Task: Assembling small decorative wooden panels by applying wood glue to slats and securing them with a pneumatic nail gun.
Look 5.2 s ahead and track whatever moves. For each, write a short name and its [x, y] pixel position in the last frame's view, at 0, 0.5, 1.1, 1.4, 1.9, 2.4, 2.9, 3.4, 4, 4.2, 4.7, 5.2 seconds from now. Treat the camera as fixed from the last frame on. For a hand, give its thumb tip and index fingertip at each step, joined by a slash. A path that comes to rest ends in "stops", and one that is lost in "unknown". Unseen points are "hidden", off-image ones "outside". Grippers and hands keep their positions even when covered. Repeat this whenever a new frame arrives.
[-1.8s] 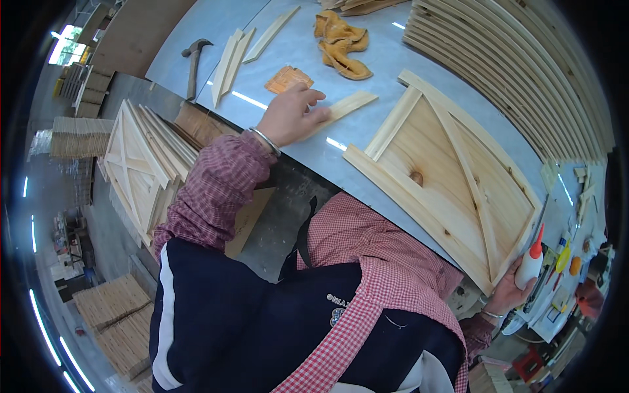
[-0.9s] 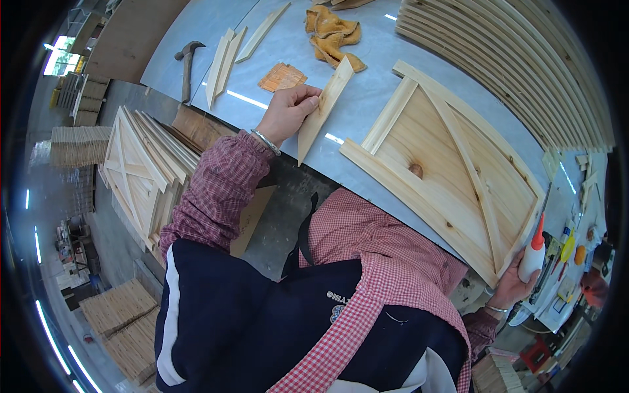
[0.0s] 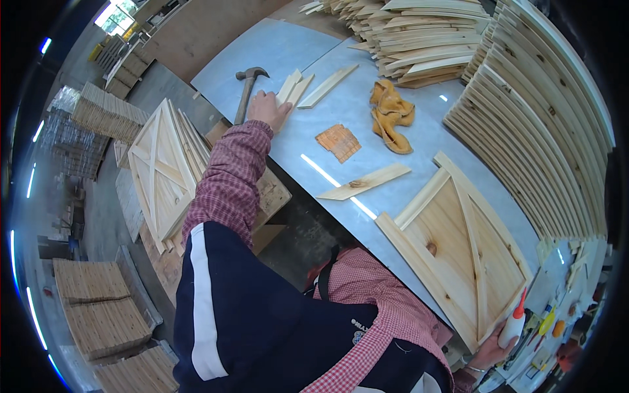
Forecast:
white glue bottle with red nozzle: [512, 327] [514, 326] [554, 341] [521, 315] [505, 316] [509, 312] [535, 289] [539, 291] [514, 322] [515, 316] [521, 320] [526, 361]
pale mitered wooden slat: [287, 89] [323, 112] [458, 224] [480, 243] [478, 242] [480, 242] [486, 258] [497, 264] [457, 250] [451, 244] [461, 241] hidden
left hand: [282, 99]/[273, 95] [314, 96]/[334, 95] [467, 197]/[474, 215] [490, 216]/[496, 231] [490, 213]/[497, 228] [493, 215]/[500, 232] [501, 232]/[509, 244] [493, 267]/[504, 253] [458, 258]/[471, 248] [454, 252]/[467, 243] [461, 247]/[476, 239] [547, 273]/[554, 266]
right hand: [517, 336]/[516, 323] [520, 337]/[519, 322] [554, 350]/[566, 342] [534, 330]/[538, 309] [516, 326]/[523, 306] [519, 322]/[529, 304] [542, 296]/[552, 287] [547, 302]/[546, 285] [519, 332]/[520, 318] [521, 329]/[522, 313] [528, 336]/[528, 319] [528, 372]/[529, 360]

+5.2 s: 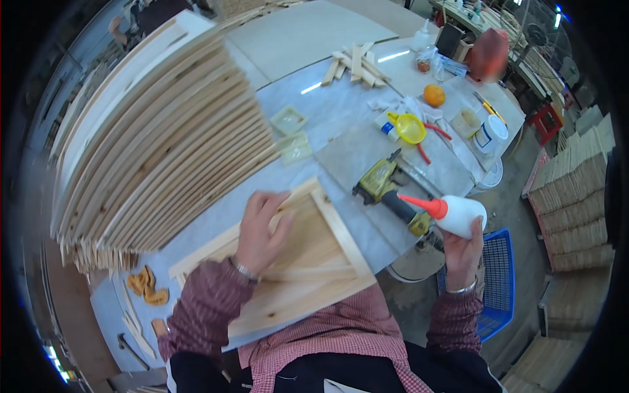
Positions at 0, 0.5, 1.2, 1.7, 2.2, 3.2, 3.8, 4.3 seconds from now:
white glue bottle with red nozzle: [459, 215] [477, 208] [475, 221] [458, 254] [444, 251] [450, 255] [450, 254] [444, 250]
tan mitered wooden slat: [356, 62] [362, 54] [341, 101] [261, 270] [290, 260] [295, 247] [287, 251] [289, 234]
left hand: [288, 217]/[284, 196] [360, 75]/[348, 74] [320, 130]/[331, 134] [225, 273]/[233, 270] [286, 212]/[287, 209] [294, 265]/[288, 259] [272, 258]/[285, 251] [279, 254]/[275, 244]
right hand: [479, 217]/[464, 202] [495, 207]/[483, 199] [494, 221]/[481, 208] [481, 256]/[467, 237] [465, 255]/[452, 235] [465, 260]/[471, 230] [465, 256]/[463, 231] [461, 252]/[458, 227]

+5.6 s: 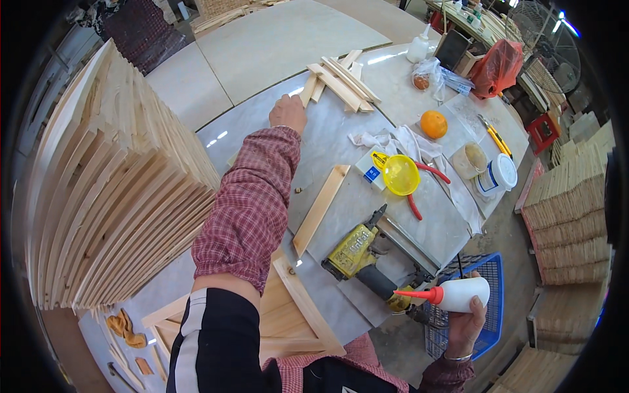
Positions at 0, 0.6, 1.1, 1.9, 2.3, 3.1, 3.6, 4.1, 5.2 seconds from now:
white glue bottle with red nozzle: [460, 295] [458, 298] [463, 343] [451, 365] [442, 363] [430, 364] [429, 363] [430, 364] [512, 386]
mitered wooden slat: [308, 91] [308, 98] [272, 179] [238, 347] [268, 329] [268, 332] [240, 321] stops
left hand: [309, 110]/[296, 106] [302, 112]/[298, 115] [260, 225]/[271, 228] [207, 315]/[218, 314] [272, 296]/[284, 293] [265, 350]/[256, 335] [235, 335]/[230, 322] [187, 311]/[192, 300] [473, 353]/[476, 339]
right hand: [477, 299]/[478, 275] [475, 302]/[472, 279] [481, 348]/[477, 320] [467, 374]/[465, 344] [458, 374]/[458, 343] [446, 374]/[446, 344] [445, 373]/[444, 343] [445, 376]/[444, 345] outside/[520, 382]

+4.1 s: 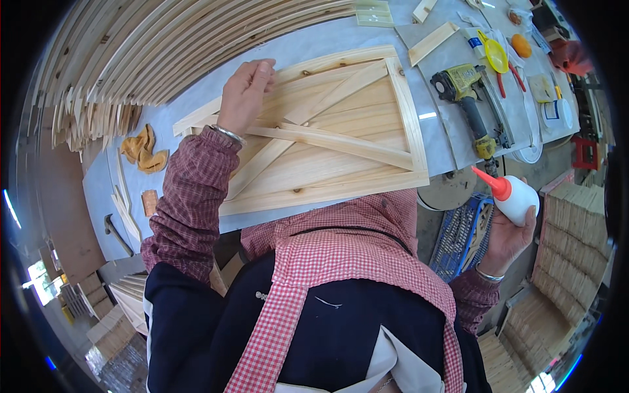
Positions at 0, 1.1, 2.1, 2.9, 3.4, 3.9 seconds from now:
white glue bottle with red nozzle: [515, 198] [530, 309] [545, 226] [539, 231] [534, 234] [531, 227]
pale mitered wooden slat: [425, 9] [425, 9] outside [329, 94] [324, 100] [338, 95]
left hand: [272, 66]/[275, 64] [536, 217]/[535, 206] outside/[439, 1] [323, 93]/[329, 89] [315, 97]/[314, 86] [325, 114]/[325, 92]
right hand: [534, 207]/[525, 182] [534, 323]/[535, 310] [556, 235]/[550, 220] unknown

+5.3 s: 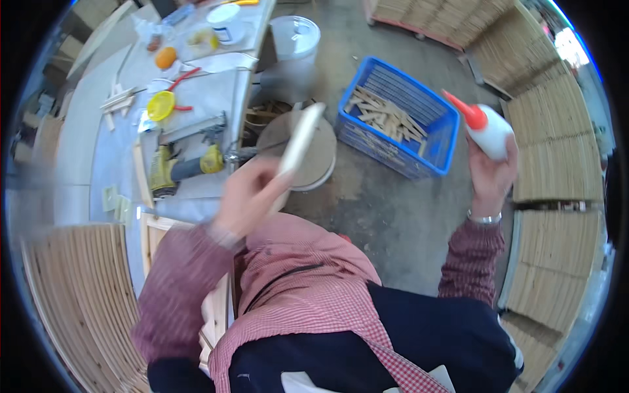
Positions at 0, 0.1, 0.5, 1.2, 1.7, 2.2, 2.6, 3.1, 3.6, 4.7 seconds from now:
white glue bottle with red nozzle: [488, 131] [497, 144] [445, 111] [335, 74] [358, 84] [348, 94] [322, 117] [291, 152] [280, 159] [294, 156]
pale mitered wooden slat: [298, 147] [362, 102] hidden hidden hidden hidden hidden hidden hidden hidden
mitered wooden slat with small knots: hidden hidden hidden [106, 98] [123, 137] [96, 128] [129, 239] [157, 272] [162, 267] [164, 273]
left hand: [279, 179]/[279, 171] [336, 122]/[328, 111] [154, 112]/[151, 111] [126, 99]/[114, 98] [108, 145]/[106, 134] [103, 146]/[102, 139] [118, 249]/[127, 236] [148, 282]/[154, 277] [168, 284]/[158, 282] [170, 299]/[164, 297]
right hand: [511, 137]/[495, 116] [519, 149]/[502, 128] [466, 107]/[448, 97] [346, 59]/[338, 59] [371, 69]/[360, 68] [364, 79]/[348, 77] [340, 100]/[318, 95] [302, 141]/[284, 129] [288, 148]/[272, 136] [300, 145]/[287, 134]

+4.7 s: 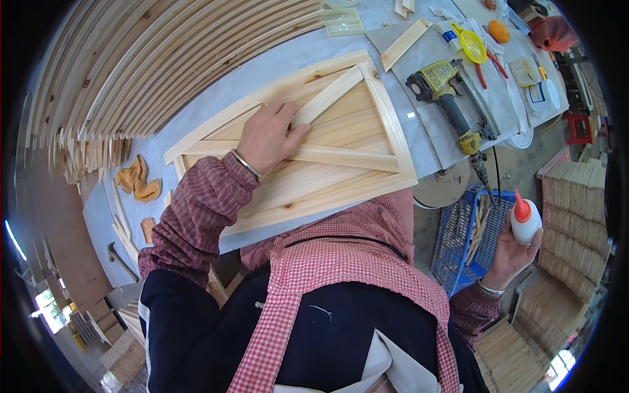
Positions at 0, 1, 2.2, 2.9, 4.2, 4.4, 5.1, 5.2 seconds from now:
white glue bottle with red nozzle: [525, 221] [527, 223] [533, 292] [543, 227] [528, 220] stops
pale mitered wooden slat: [403, 6] [403, 6] [403, 6] outside [335, 93] [333, 100] [329, 98] [324, 99]
left hand: [304, 126]/[294, 114] [281, 106]/[281, 103] [539, 119]/[535, 108] outside [319, 118]/[313, 98] [319, 115]/[312, 96] [301, 129]/[293, 114] [299, 126]/[291, 113]
right hand: [541, 232]/[533, 209] [541, 235]/[533, 211] [539, 303]/[540, 289] [554, 236]/[548, 220] [544, 233]/[538, 211] [541, 231]/[534, 209] stops

